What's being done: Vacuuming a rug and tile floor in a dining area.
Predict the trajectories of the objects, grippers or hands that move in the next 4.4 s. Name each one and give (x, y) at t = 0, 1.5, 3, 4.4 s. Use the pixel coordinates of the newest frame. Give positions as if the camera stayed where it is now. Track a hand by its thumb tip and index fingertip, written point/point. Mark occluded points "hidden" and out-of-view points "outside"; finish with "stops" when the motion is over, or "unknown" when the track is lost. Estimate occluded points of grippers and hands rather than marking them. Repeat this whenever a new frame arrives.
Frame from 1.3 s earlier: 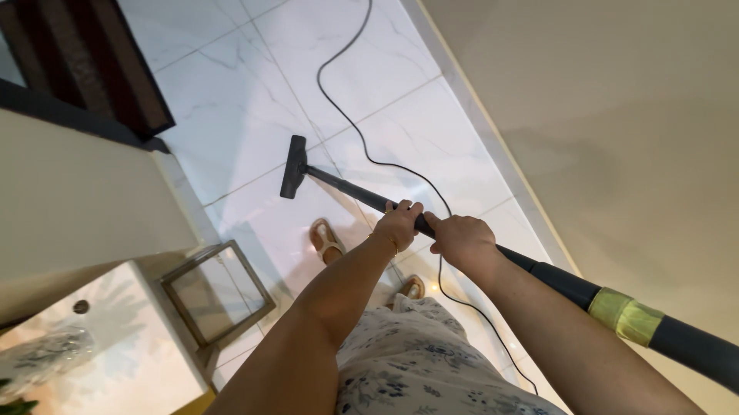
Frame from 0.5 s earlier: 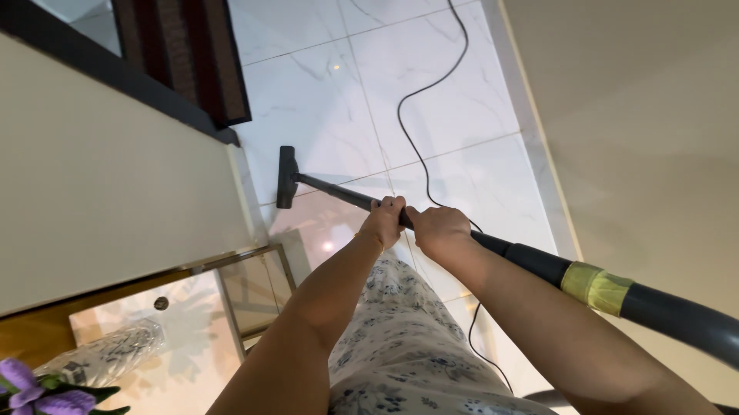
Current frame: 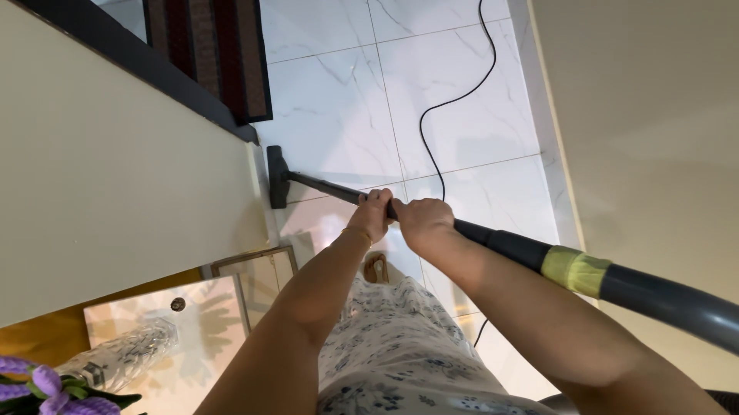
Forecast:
dark gray vacuum wand with yellow tape and hose: (456, 227) (580, 212) (480, 116) (498, 100)
left hand: (390, 217)/(391, 204) (553, 204)/(576, 199) (453, 118)/(477, 108) (483, 95)/(499, 94)
right hand: (422, 233)/(401, 203) (579, 231)/(589, 202) (474, 121)/(483, 93) (499, 107)/(509, 83)

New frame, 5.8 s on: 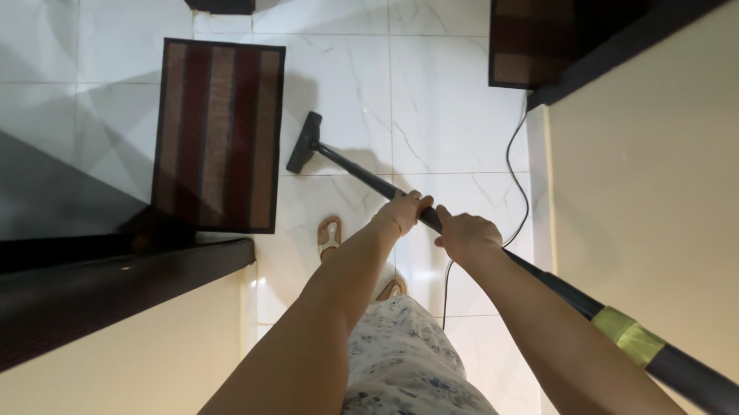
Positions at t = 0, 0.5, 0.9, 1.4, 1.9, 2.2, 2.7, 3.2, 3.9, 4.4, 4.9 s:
dark gray vacuum wand with yellow tape and hose: (462, 236) (440, 187) (448, 207) (466, 209) (440, 176) (437, 191) (483, 250) (507, 390) outside outside outside
left hand: (411, 219)/(429, 209) (392, 179)/(407, 164) (425, 202)/(445, 192) (449, 203)/(467, 199) (406, 163)/(417, 144) (408, 169)/(409, 161) (445, 183)/(437, 183) (467, 276)/(463, 272) (449, 342)/(443, 346) (435, 389)/(429, 394) outside
right hand: (437, 241)/(442, 209) (417, 191)/(416, 160) (444, 222)/(452, 193) (458, 223)/(475, 199) (399, 158)/(413, 143) (400, 166)/(412, 152) (444, 208)/(442, 205) (465, 327)/(471, 314) outside outside outside

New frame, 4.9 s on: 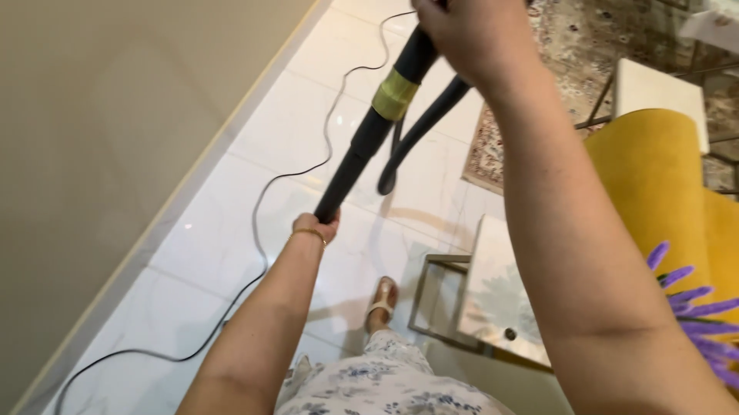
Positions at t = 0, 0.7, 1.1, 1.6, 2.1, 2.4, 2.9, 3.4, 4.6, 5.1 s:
dark gray vacuum wand with yellow tape and hose: (365, 144) (360, 97) (369, 73) outside outside outside outside outside outside outside
light gray vacuum canister: outside outside outside outside outside outside outside outside outside (500, 7)
left hand: (314, 213)/(321, 208) (332, 168)/(339, 165) (344, 132)/(347, 128) (389, 39)/(391, 43) outside outside outside outside outside outside
right hand: (424, 11)/(429, 10) (461, 12)/(459, 3) outside outside outside outside outside outside outside outside

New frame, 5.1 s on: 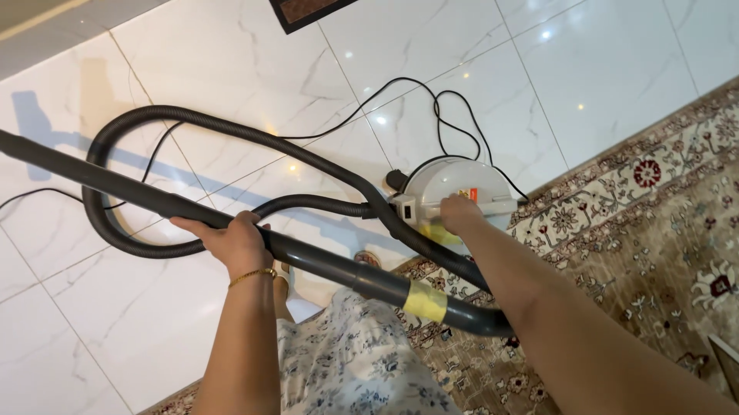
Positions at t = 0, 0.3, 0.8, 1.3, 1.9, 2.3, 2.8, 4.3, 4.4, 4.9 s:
dark gray vacuum wand with yellow tape and hose: (283, 248) (275, 252) (252, 264) (92, 341) outside outside outside outside outside outside
light gray vacuum canister: (457, 207) (456, 206) (445, 203) (388, 190) (262, 202) (175, 199) (51, 221) outside outside outside
left hand: (247, 219)/(171, 219) (243, 221)/(169, 223) (203, 235)/(119, 250) (14, 339)/outside outside outside outside outside outside outside
right hand: (448, 216)/(446, 208) (458, 214)/(456, 207) (443, 218)/(434, 205) (380, 211)/(371, 201) (229, 229)/(225, 213) (125, 233)/(126, 215) outside outside outside outside

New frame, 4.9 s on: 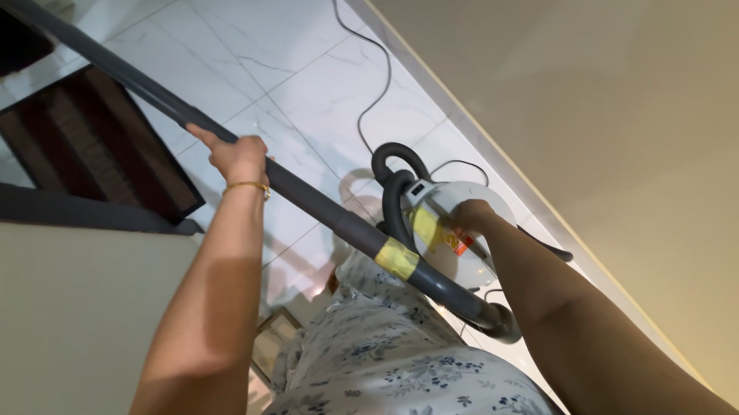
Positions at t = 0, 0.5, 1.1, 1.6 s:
dark gray vacuum wand with yellow tape and hose: (289, 186) (209, 134) (144, 97) (54, 84)
light gray vacuum canister: (458, 234) (407, 169) (349, 98) (269, 62)
left hand: (255, 146)/(187, 128) (166, 103)/(93, 97) (80, 66)/(6, 71) outside
right hand: (440, 224)/(459, 234) (400, 167)/(407, 169) (343, 101)/(348, 101) (263, 64)/(273, 56)

